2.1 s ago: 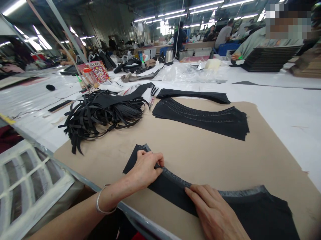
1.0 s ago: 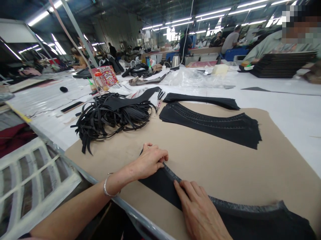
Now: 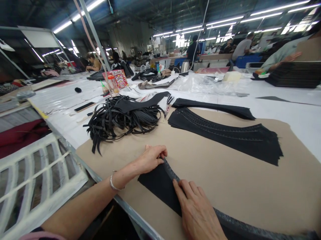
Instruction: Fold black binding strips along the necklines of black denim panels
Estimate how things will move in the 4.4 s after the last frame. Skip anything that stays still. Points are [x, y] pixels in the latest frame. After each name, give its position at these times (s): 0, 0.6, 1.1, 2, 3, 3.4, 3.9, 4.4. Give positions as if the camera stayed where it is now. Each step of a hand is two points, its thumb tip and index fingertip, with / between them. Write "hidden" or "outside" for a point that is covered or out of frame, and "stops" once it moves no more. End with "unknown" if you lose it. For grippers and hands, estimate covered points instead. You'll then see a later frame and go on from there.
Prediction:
black denim panel with curved neckline: [208, 221] [207, 220] [207, 217] [195, 208] [194, 207] [197, 211] [207, 224] [213, 232]
left hand: [162, 161]/[166, 158] [163, 160]/[164, 156] [156, 160]/[162, 163] [161, 159]/[163, 162] [152, 153]/[160, 159] [157, 158]/[166, 160] [164, 168]/[169, 169] [165, 173]/[173, 178]
right hand: [187, 202]/[174, 181] [187, 203]/[174, 181] [184, 199]/[173, 182] [170, 169]/[164, 167] [170, 174]/[162, 164] [171, 174]/[162, 165] [175, 180]/[174, 180] [178, 185]/[175, 182]

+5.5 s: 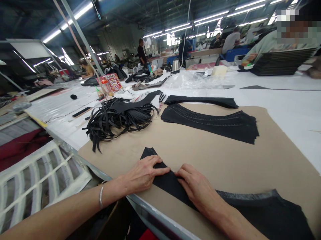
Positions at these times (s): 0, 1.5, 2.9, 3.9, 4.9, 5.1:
black denim panel with curved neckline: [201, 200] [212, 209] [211, 213] [219, 220] [214, 215] [215, 214]
left hand: [155, 171]/[171, 171] [193, 204]/[200, 193] [201, 198]/[214, 204] [208, 215]/[228, 212] [250, 233]/[266, 230] [247, 236]/[267, 229]
right hand: [180, 178]/[175, 181] [212, 197]/[210, 203] [222, 209]/[219, 207] [255, 226]/[247, 230] [280, 239]/[265, 235] outside/[270, 228]

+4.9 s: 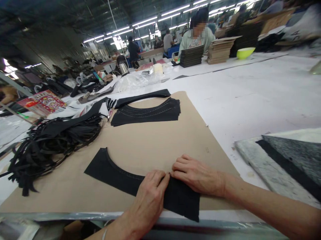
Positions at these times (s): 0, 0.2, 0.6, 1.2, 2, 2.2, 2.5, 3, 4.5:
left hand: [163, 184]/[172, 176] [163, 187]/[173, 175] [165, 187]/[175, 173] [169, 183]/[178, 176] [169, 183]/[182, 169] [170, 183]/[183, 170] [169, 184]/[181, 169] [172, 183]/[183, 170] [178, 187]/[185, 172]
right hand: [178, 177]/[174, 180] [178, 179]/[174, 173] [181, 174]/[179, 176] [186, 172]/[182, 175] [198, 169]/[186, 169] [198, 169]/[186, 168] [198, 171]/[186, 167] [195, 169]/[187, 169] [200, 173]/[186, 164]

